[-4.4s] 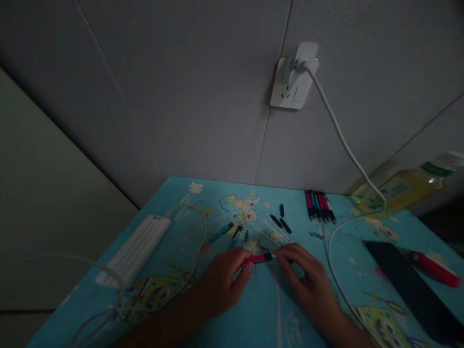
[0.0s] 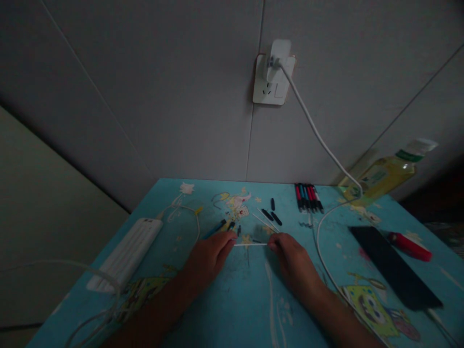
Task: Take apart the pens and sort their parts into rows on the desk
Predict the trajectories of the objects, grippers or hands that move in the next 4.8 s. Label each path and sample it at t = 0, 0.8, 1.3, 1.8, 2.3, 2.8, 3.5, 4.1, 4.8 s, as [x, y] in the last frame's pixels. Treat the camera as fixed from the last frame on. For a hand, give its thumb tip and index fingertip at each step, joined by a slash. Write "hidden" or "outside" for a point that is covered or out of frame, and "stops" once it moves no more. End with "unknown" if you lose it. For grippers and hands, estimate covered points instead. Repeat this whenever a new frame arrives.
red pen barrel with black clip: hidden hidden hidden hidden hidden hidden [247, 260] [233, 257] [229, 260]
thin white ink refill: [251, 245] [251, 251] [245, 242] [246, 242] [249, 247] [249, 241] [268, 262] [278, 266] [268, 267]
left hand: [232, 244]/[238, 239] [240, 257]/[247, 249] [234, 247]/[234, 253] [238, 248]/[239, 246] [238, 252]/[239, 254] [242, 250]/[244, 262] [248, 264]/[256, 262] [237, 258]/[244, 257] [233, 261]/[240, 256]
right hand: [275, 245]/[271, 249] [267, 254]/[259, 252] [266, 245]/[260, 238] [267, 243]/[263, 242] [268, 248]/[261, 247] [258, 252]/[254, 242] [271, 266]/[262, 265] [288, 266]/[282, 270] [276, 266]/[272, 269]

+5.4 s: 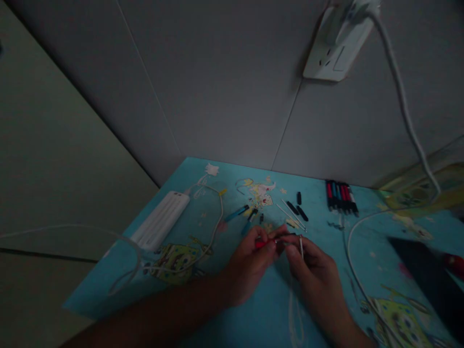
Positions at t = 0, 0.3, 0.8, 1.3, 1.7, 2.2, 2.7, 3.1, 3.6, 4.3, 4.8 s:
red pen barrel with black clip: [267, 244] [275, 242] [288, 237] [291, 234] [320, 231] [330, 234] [326, 237] [291, 245] [285, 249] [273, 257] [273, 257]
blue pen barrel with black clip: [249, 220] [249, 220] [249, 220] [249, 220] [249, 220] [249, 220] [249, 220] [253, 219] [257, 217] [252, 222] [272, 230]
thin white ink refill: [301, 247] [306, 245] [327, 238] [315, 233] [320, 260] [323, 255] [323, 272] [322, 236] [306, 236] [290, 237] [297, 245]
small white pen plunger: hidden hidden [264, 241] [267, 243] [269, 245] [272, 250] [272, 250] hidden hidden hidden hidden
left hand: [275, 242]/[266, 243] [275, 243]/[271, 243] [275, 240]/[284, 232] unknown
right hand: [287, 248]/[281, 244] [289, 242]/[290, 235] [306, 234]/[304, 228] [304, 231]/[295, 225] [317, 234]/[308, 222] [323, 234]/[316, 222] [327, 230]/[317, 220] [303, 233]/[303, 218] [291, 239]/[294, 220] [283, 244]/[279, 233] [284, 243]/[276, 237]

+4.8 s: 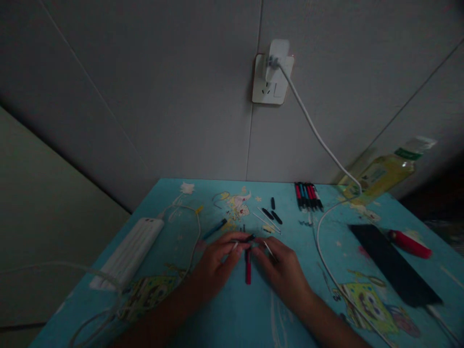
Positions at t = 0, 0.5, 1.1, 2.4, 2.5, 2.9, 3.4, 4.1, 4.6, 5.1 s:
blue pen barrel with black clip: [245, 240] [258, 250] [259, 251] [244, 261] [242, 258] [231, 257] stops
red click pen: [312, 195] [312, 195] [312, 195] [312, 195] [312, 195] [312, 195] [311, 191] [314, 187] [262, 223] [245, 239]
thin white ink refill: [269, 249] [278, 250] [272, 254] [246, 237] [243, 235] hidden hidden hidden hidden [271, 243]
left hand: [241, 248]/[253, 247] [239, 251]/[251, 248] [226, 234]/[230, 241] [227, 236]/[230, 230] [227, 237]/[230, 231] [228, 238]/[231, 232] [228, 239]/[231, 233] [229, 240]/[233, 233] [235, 256]/[250, 242] [223, 235]/[233, 230]
right hand: [257, 250]/[251, 245] [262, 248]/[264, 259] [259, 255]/[256, 259] [239, 244]/[247, 248] [240, 239]/[248, 243] [315, 195]/[312, 198] [318, 198]/[319, 200] [321, 196]/[323, 199] [274, 233]/[270, 227] [265, 247]/[261, 242]

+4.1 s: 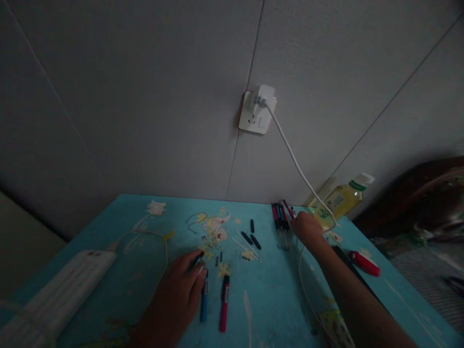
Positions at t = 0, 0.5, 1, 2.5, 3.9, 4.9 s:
blue pen barrel with black clip: [196, 260] [194, 270] stops
red click pen: [289, 210] [223, 265] [197, 293] [226, 286] [216, 283] [183, 286]
thin white ink refill: hidden hidden [251, 276] [259, 279] [269, 275] [247, 273]
black pen grip with refill: hidden hidden hidden [240, 285] [248, 279] hidden
left hand: [203, 274]/[208, 264] [211, 299]/[229, 278] [197, 272]/[210, 263] [197, 266]/[197, 292] [196, 261]/[196, 286] [184, 255]/[191, 272]
right hand: [296, 219]/[297, 221] [254, 263]/[250, 256] [245, 281]/[240, 275] [247, 286]/[246, 299] [251, 278]/[245, 277] [252, 280]/[248, 281]

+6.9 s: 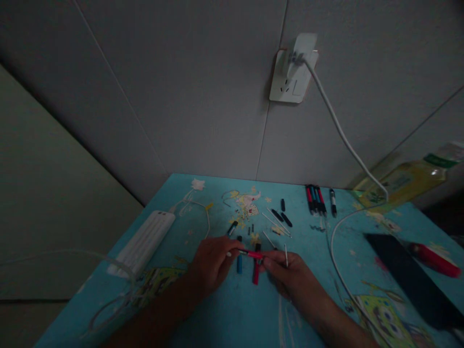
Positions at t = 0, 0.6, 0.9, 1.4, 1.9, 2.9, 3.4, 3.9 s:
red click pen: [253, 254] [265, 301] [266, 308] [269, 258] [261, 241] [247, 234] [252, 236] [263, 247]
thin white ink refill: [286, 255] [294, 248] [289, 269] [301, 249] [306, 249] [307, 244] [311, 244] [321, 255]
left hand: [234, 251]/[241, 248] [260, 266]/[253, 284] [266, 278]/[257, 293] [252, 247]/[258, 253] [247, 239]/[253, 241] [236, 232]/[239, 231] [239, 238]/[243, 235] [248, 247]/[255, 243]
right hand: [266, 256]/[261, 266] [276, 247]/[272, 244] [264, 267]/[256, 263] [286, 244]/[279, 252] [283, 245]/[281, 246] [296, 242]/[291, 242] [295, 242]/[292, 239] [292, 251]/[290, 250]

